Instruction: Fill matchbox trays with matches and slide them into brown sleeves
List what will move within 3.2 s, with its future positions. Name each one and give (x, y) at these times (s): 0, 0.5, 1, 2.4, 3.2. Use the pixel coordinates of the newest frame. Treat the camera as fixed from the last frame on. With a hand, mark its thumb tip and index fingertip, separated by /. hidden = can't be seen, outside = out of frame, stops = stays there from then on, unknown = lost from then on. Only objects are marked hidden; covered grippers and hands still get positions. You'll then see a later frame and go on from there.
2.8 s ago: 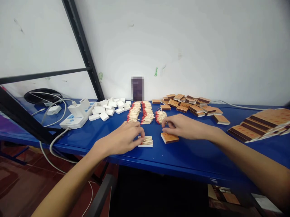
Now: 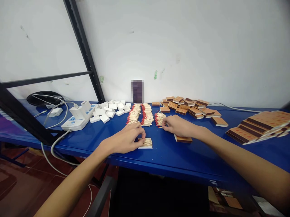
left hand: (145, 140)/(143, 142) (129, 126)/(128, 127) (133, 127)/(130, 131) (134, 129)/(132, 132) (145, 126)/(143, 127)
right hand: (164, 127)/(165, 130) (151, 134)/(152, 139) (163, 125)/(164, 128) (149, 136)/(151, 137) (167, 129)/(167, 131)

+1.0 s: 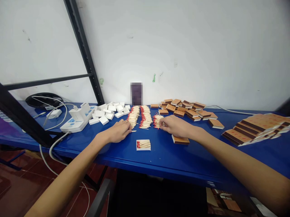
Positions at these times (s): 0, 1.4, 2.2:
left hand: (132, 129)/(129, 133) (133, 131)/(131, 134) (143, 128)/(142, 129)
right hand: (161, 127)/(162, 130) (148, 138)/(149, 139) (165, 131)/(165, 133)

